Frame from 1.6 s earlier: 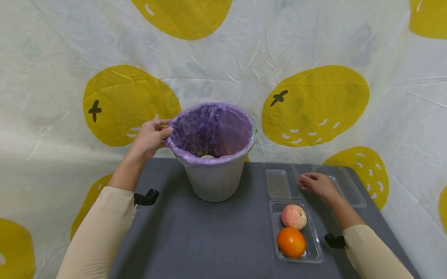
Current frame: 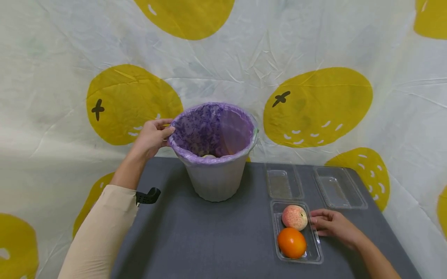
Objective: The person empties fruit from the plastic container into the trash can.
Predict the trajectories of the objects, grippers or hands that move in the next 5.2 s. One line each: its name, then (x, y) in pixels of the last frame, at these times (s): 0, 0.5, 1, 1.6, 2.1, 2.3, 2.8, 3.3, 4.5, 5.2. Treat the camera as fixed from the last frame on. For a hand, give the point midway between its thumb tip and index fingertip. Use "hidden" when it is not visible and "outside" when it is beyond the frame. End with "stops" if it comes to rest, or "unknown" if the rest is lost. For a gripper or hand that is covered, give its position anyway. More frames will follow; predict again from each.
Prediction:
clear plastic container: (296, 232) (296, 232) (294, 232) (298, 234) (298, 234) (298, 233) (298, 224) (296, 209) (295, 166) (294, 136)
pink peach: (295, 218) (295, 218) (292, 218) (295, 219) (294, 219) (294, 218) (295, 210) (293, 195) (293, 152) (293, 123)
orange: (292, 243) (292, 243) (290, 244) (298, 246) (295, 247) (296, 245) (295, 237) (293, 221) (291, 175) (289, 147)
right hand: (316, 220) (312, 224) (309, 227) (312, 228) (312, 227) (313, 225) (313, 218) (312, 203) (314, 160) (313, 129)

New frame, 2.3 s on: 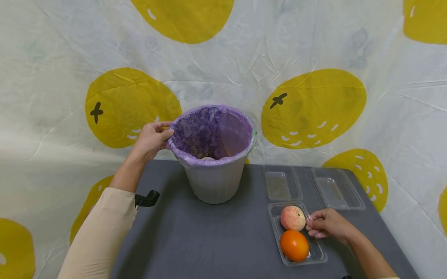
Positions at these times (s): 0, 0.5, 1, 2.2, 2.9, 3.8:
clear plastic container: (297, 233) (297, 225) (295, 209) (293, 167) (291, 137) (265, 101)
pink peach: (293, 219) (293, 211) (291, 196) (291, 153) (291, 125) (269, 90)
orange: (295, 245) (294, 237) (292, 222) (289, 176) (287, 148) (258, 111)
right hand: (311, 226) (311, 218) (310, 204) (312, 161) (310, 131) (287, 99)

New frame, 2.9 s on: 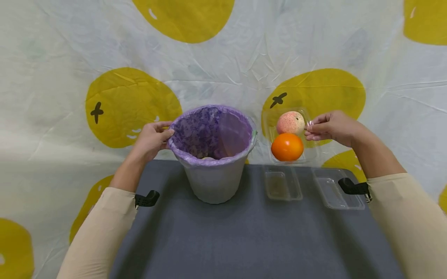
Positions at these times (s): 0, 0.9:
clear plastic container: (291, 136) (265, 101)
pink peach: (291, 124) (269, 89)
orange: (287, 147) (258, 110)
right hand: (310, 130) (287, 98)

